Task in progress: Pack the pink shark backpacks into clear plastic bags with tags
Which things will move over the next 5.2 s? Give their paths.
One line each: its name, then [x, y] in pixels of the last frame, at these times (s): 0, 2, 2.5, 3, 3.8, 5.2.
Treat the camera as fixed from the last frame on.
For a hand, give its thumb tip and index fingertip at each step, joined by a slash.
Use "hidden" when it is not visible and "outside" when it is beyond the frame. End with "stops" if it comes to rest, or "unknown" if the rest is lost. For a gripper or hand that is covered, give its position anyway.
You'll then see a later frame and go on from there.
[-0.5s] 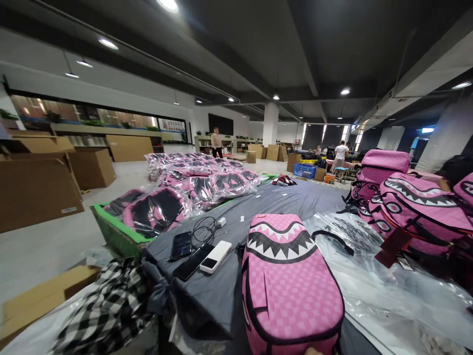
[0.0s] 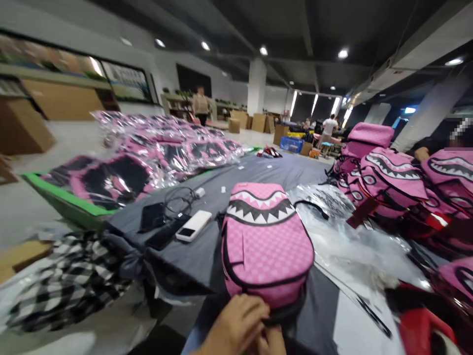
pink shark backpack: [265, 245] [257, 241] stops
long white tissue sheet: hidden [356, 335] outside outside [237, 322] [258, 319]
left hand: [257, 321]/[268, 313] outside/[318, 342] outside outside [247, 324]/[252, 322] [239, 325]/[248, 315]

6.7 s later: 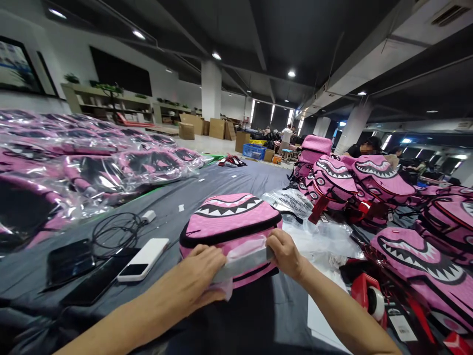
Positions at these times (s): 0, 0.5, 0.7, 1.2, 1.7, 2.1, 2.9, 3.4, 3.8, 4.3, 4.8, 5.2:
pink shark backpack: [231, 232] [226, 242] [230, 246] [228, 243] [230, 248] [229, 249] [229, 248] [228, 251] [228, 251] [227, 248] [229, 249] [231, 247]
long white tissue sheet: [242, 262] [232, 297] [241, 308] [236, 327] [239, 330] [242, 331] [245, 329] [235, 339] [258, 324] [257, 318] [234, 330] [242, 323]
left hand: [225, 272]/[222, 273] [215, 304]/[215, 305] [224, 317]/[225, 316] [226, 337]/[226, 323] [226, 326]/[225, 327] [223, 334]/[229, 344] [223, 337]/[226, 346] outside [252, 326]/[248, 343] [248, 338]/[239, 345] [202, 331]/[224, 326] [224, 332]/[241, 309]
right hand: [268, 246]/[266, 253] [260, 283]/[256, 291] [264, 288]/[261, 300] [254, 308]/[248, 310] [257, 309]/[251, 305] [259, 309]/[257, 313] [260, 305]/[259, 304] [265, 321]/[262, 325] [273, 307]/[274, 305] [269, 287]/[270, 298] [245, 333]/[252, 322] [251, 322]/[250, 314]

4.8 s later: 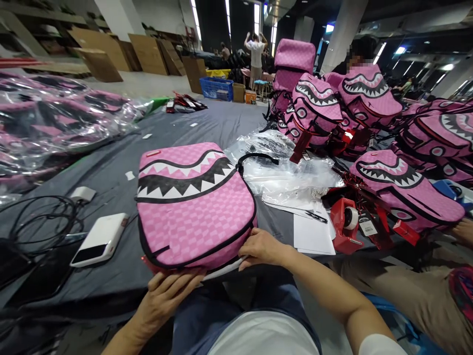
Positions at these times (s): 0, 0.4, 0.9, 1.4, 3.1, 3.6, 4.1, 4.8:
long white tissue sheet: [223, 269] [229, 263] [255, 249] [255, 248] hidden hidden hidden [248, 250]
piece of clear tape: hidden hidden hidden hidden hidden [358, 237] [299, 256] [249, 259]
left hand: [189, 280]/[211, 270] [209, 278]/[221, 258] [251, 259]/[248, 273] [251, 263]/[247, 271] unknown
right hand: [234, 268]/[241, 258] [241, 257]/[238, 253] [273, 252]/[272, 239] [256, 251]/[254, 234] [355, 232]/[354, 241] [357, 233]/[356, 241] [302, 250]/[299, 261] [250, 257]/[250, 263]

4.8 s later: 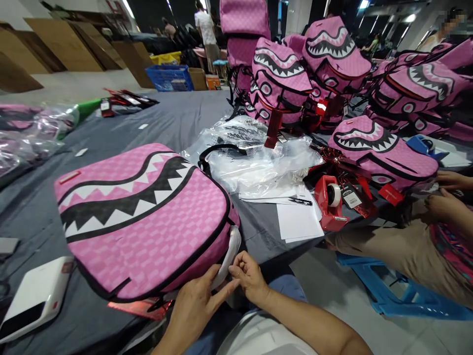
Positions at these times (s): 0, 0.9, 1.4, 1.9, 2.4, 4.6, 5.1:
pink shark backpack: [144, 222] [150, 219] [150, 220] [150, 223] [158, 220] hidden hidden
long white tissue sheet: [228, 256] [232, 249] [230, 250] [232, 248] [231, 254] [132, 336] [132, 336]
left hand: [234, 279]/[223, 278] [218, 276]/[226, 259] [226, 271]/[228, 256] [215, 285]/[231, 266] [228, 264]/[231, 269] unknown
right hand: [229, 267]/[235, 269] [231, 267]/[233, 275] [241, 257]/[225, 259] [240, 245]/[238, 234] [221, 235]/[238, 235] [264, 233]/[267, 233] [290, 223]/[292, 224]

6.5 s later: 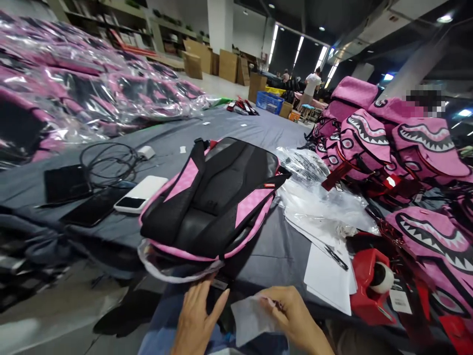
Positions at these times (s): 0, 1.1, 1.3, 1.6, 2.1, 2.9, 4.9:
small white tissue sheet: hidden [232, 263] [230, 264] [228, 269] [215, 275] [227, 274] hidden
left hand: [221, 295]/[218, 276] [227, 289]/[231, 289] [213, 279]/[212, 273] [217, 271]/[219, 264] [218, 269]/[217, 268] unknown

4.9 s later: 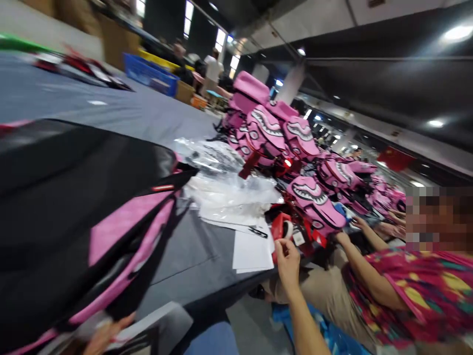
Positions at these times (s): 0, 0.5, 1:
piece of clear tape: hidden [298, 244] [209, 279]
right hand: [276, 242]/[273, 245] [295, 245]/[294, 253] [211, 277]/[213, 285]

